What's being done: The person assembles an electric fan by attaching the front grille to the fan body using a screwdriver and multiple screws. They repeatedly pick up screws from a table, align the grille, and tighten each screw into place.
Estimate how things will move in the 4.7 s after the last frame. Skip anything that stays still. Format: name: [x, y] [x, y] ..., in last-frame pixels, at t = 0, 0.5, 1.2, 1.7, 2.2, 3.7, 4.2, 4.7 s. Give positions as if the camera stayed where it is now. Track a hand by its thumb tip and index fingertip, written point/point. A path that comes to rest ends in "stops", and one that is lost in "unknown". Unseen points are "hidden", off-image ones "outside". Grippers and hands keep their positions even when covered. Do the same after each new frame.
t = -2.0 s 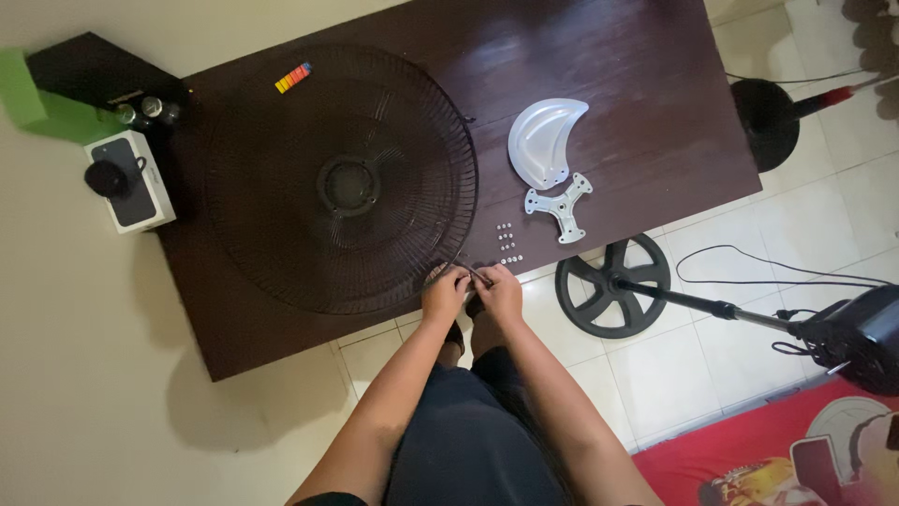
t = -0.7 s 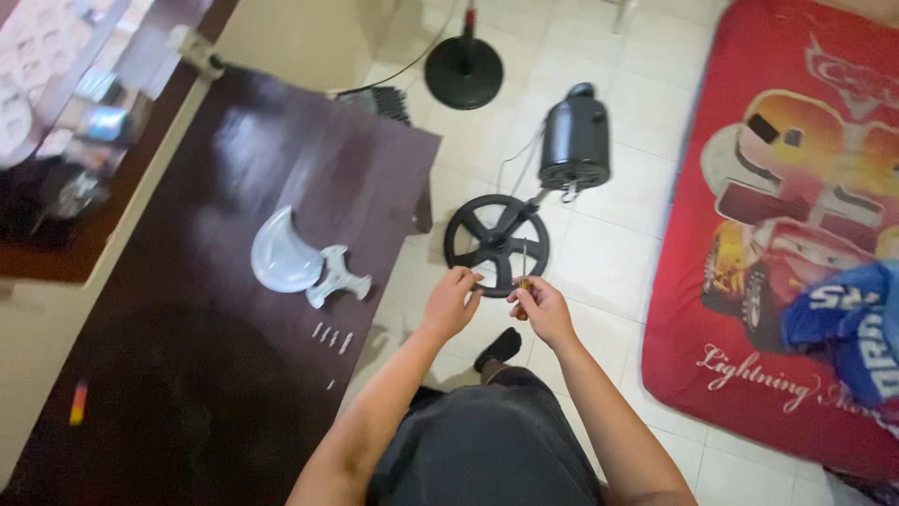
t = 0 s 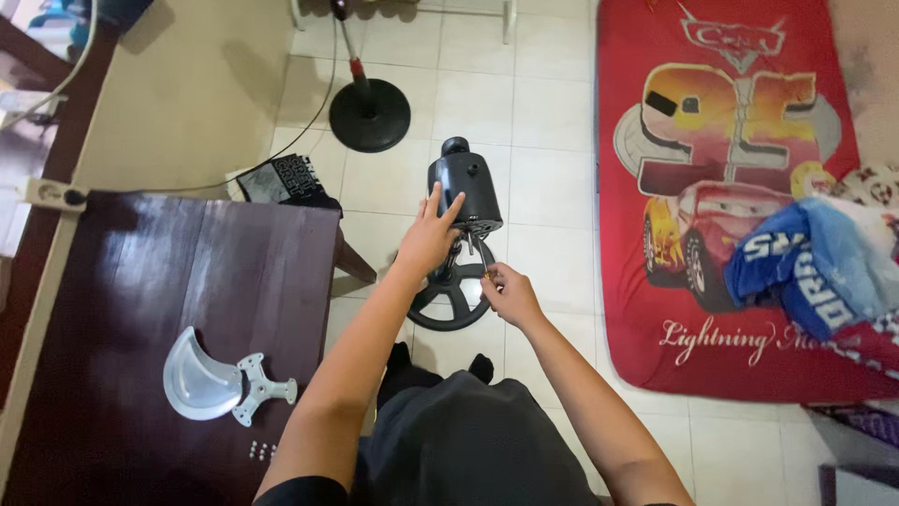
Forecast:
screwdriver with amber handle: [489, 273] [483, 262] [483, 262] [478, 257] [484, 252] [477, 271] [479, 256] [475, 269]
left hand: [458, 235]/[463, 194] [460, 223]/[470, 193] [460, 221]/[470, 192] [459, 226]/[471, 194] [456, 223]/[470, 192] [453, 222]/[462, 185] [444, 235]/[443, 237] [476, 242]/[473, 246]
right hand: [482, 281]/[485, 274] [476, 267]/[481, 260] [476, 267]/[481, 259] [485, 257]/[472, 259] [479, 251]/[483, 271] [481, 266]/[468, 272] stops

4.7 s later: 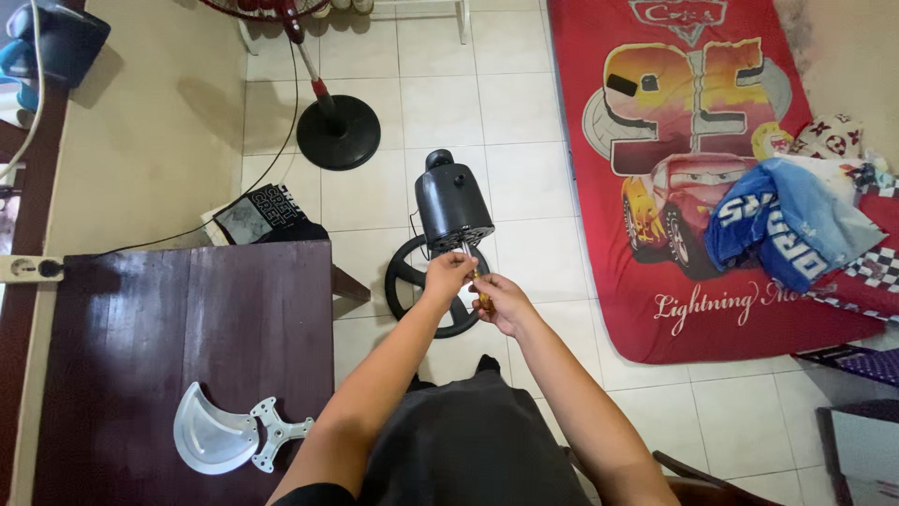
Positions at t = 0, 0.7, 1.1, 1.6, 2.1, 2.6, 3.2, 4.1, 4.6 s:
left hand: [475, 259]/[472, 263] [456, 251]/[463, 244] [451, 248]/[461, 242] [451, 246]/[464, 242] [452, 244]/[463, 242] [453, 243]/[461, 243] stops

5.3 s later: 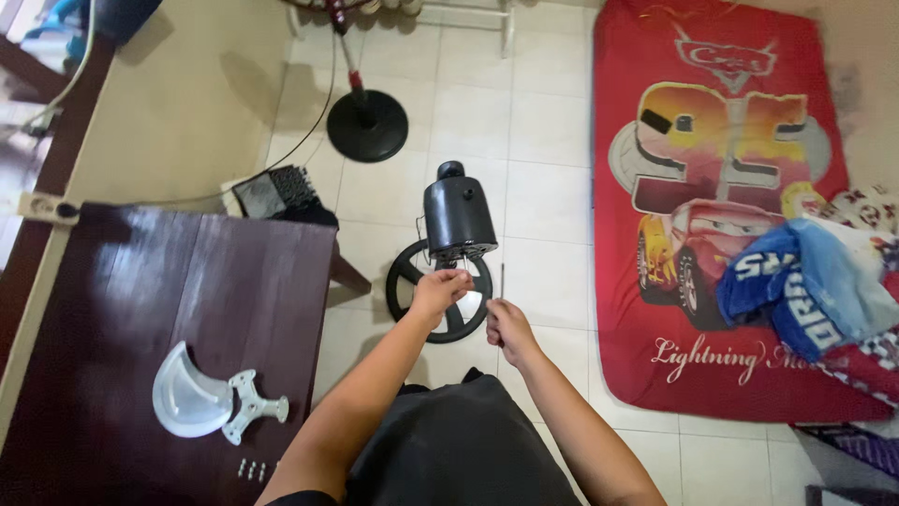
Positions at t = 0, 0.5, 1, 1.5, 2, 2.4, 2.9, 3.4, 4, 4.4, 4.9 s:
screwdriver with amber handle: [501, 297] [414, 359] [330, 445] [259, 498] [239, 483] [224, 474] [222, 459] [221, 460] [278, 413] [373, 360] [474, 298]
small silver screw: [465, 278] [407, 361] [335, 439] hidden hidden hidden hidden hidden [240, 481] stops
left hand: [464, 275]/[467, 276] [403, 365]/[407, 361] [332, 448]/[333, 445] [274, 494]/[275, 482] [262, 483]/[258, 472] [249, 498]/[234, 480] outside/[219, 487] outside/[220, 487] [268, 468]/[262, 451] [345, 406]/[346, 392] [429, 290]/[428, 282]
right hand: [490, 303]/[494, 314] [405, 368]/[398, 361] [323, 457]/[317, 453] outside/[251, 503] [240, 489]/[233, 485] [229, 477]/[221, 474] [223, 468]/[219, 467] [225, 470]/[224, 464] [273, 430]/[277, 428] [379, 365]/[366, 368] [470, 296]/[469, 300]

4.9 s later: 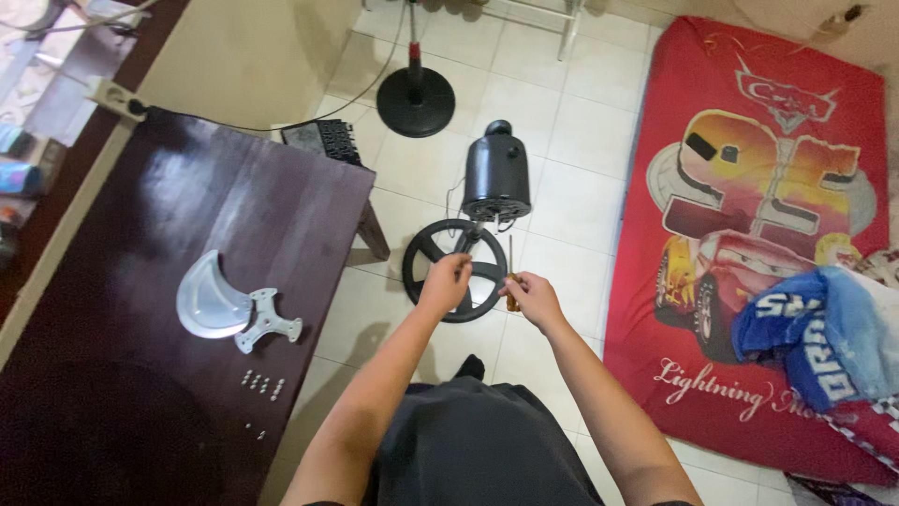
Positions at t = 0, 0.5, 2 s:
screwdriver with amber handle: [511, 284] [519, 249] [520, 235]
left hand: [469, 267]/[468, 259] [498, 217]/[492, 218] [501, 215]/[493, 209]
right hand: [507, 281]/[505, 285] [513, 251]/[514, 258] [512, 240]/[514, 247]

